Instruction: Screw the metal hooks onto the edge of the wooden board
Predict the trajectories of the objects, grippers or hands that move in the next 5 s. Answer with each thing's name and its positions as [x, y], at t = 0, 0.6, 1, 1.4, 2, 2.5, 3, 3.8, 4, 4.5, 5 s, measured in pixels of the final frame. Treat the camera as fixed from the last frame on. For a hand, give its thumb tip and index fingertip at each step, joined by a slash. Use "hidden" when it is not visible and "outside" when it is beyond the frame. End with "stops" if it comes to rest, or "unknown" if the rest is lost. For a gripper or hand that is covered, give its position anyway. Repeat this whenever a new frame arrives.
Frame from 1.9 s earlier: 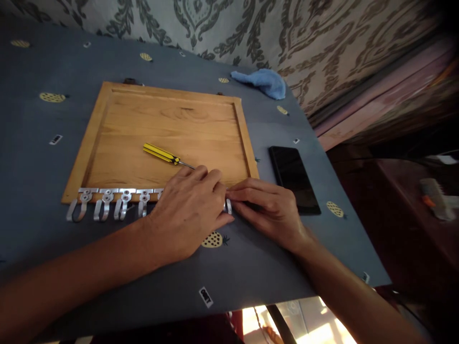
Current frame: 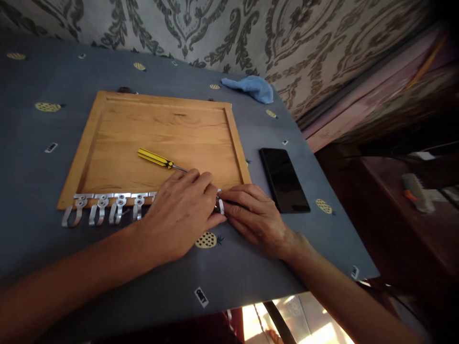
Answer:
yellow and black screwdriver: [161, 161] [161, 161] [161, 161] [161, 161] [161, 161] [166, 162] [171, 150] [241, 158] [241, 163] [243, 166] [249, 158]
left hand: [221, 213]/[206, 201] [221, 213]/[207, 199] [223, 218]/[212, 195] [221, 216]/[214, 199] [219, 212]/[212, 198] [155, 156]/[157, 156] [159, 148]/[154, 147] [259, 145]/[265, 143] [257, 150]/[264, 149] [260, 155]/[267, 152] [274, 148]/[280, 146]

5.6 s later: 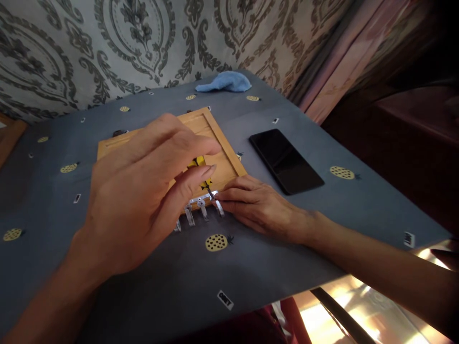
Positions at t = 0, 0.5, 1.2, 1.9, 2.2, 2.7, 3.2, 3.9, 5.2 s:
yellow and black screwdriver: [202, 172] [204, 171] [215, 170] [218, 171] [219, 171] [218, 171] [207, 161] [212, 167] [213, 169]
left hand: [206, 163]/[222, 160] [206, 162]/[221, 155] [220, 173]/[231, 148] [223, 173]/[236, 147] [226, 175]/[232, 142] [225, 175]/[235, 143] [208, 168]/[231, 128] [210, 169]/[231, 142] [217, 168]/[230, 144]

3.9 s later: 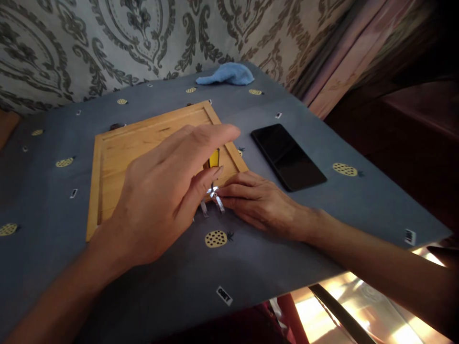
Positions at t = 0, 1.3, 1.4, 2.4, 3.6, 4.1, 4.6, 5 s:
yellow and black screwdriver: [214, 161] [215, 162] [213, 160] [213, 160] [223, 170] [225, 172] [219, 165] [219, 165]
left hand: [212, 163]/[235, 135] [220, 162]/[233, 136] [220, 163]/[227, 139] [221, 164]/[232, 136] [227, 173]/[249, 155] [228, 174]/[252, 162] [219, 170]/[243, 152] [220, 170]/[239, 150]

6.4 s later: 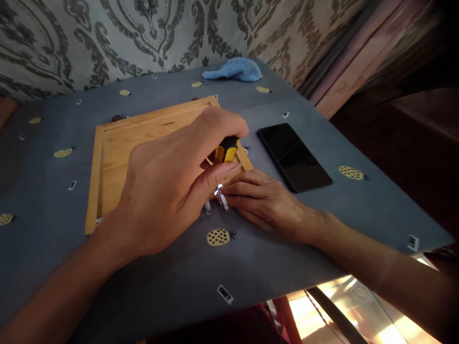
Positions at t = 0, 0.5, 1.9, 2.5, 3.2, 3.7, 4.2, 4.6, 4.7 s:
yellow and black screwdriver: [226, 156] [243, 170] hidden [238, 165] [234, 160] [220, 142] [229, 156] [235, 159] [236, 159]
left hand: [231, 159]/[240, 138] [234, 169]/[263, 148] unknown

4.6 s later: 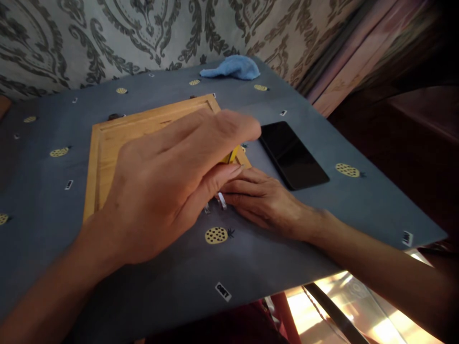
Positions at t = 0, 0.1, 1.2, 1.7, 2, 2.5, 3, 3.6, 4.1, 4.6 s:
yellow and black screwdriver: [232, 157] [233, 157] [232, 154] [232, 148] [227, 150] [220, 142] [222, 148] [214, 139] [215, 142] [226, 148]
left hand: [231, 157]/[249, 129] [231, 158]/[249, 129] [238, 151]/[250, 130] [225, 139]/[242, 129] [238, 142]/[239, 130] [228, 146]/[237, 122] [246, 151]/[262, 124] [230, 141]/[245, 117] [237, 143]/[246, 128] [242, 149]/[262, 135]

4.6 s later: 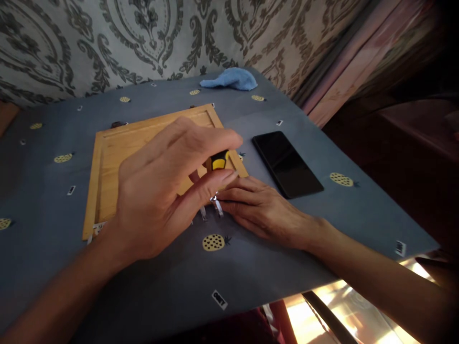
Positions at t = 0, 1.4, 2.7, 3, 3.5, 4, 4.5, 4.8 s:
yellow and black screwdriver: [218, 164] [219, 165] [221, 172] [214, 165] [200, 152] [211, 162] [217, 165] [216, 167]
left hand: [233, 166]/[249, 155] [231, 170]/[243, 145] [233, 171]/[235, 153] [228, 168]/[233, 142] [213, 156]/[218, 135] [223, 165]/[225, 144] [223, 162]/[234, 146] [222, 169]/[235, 144]

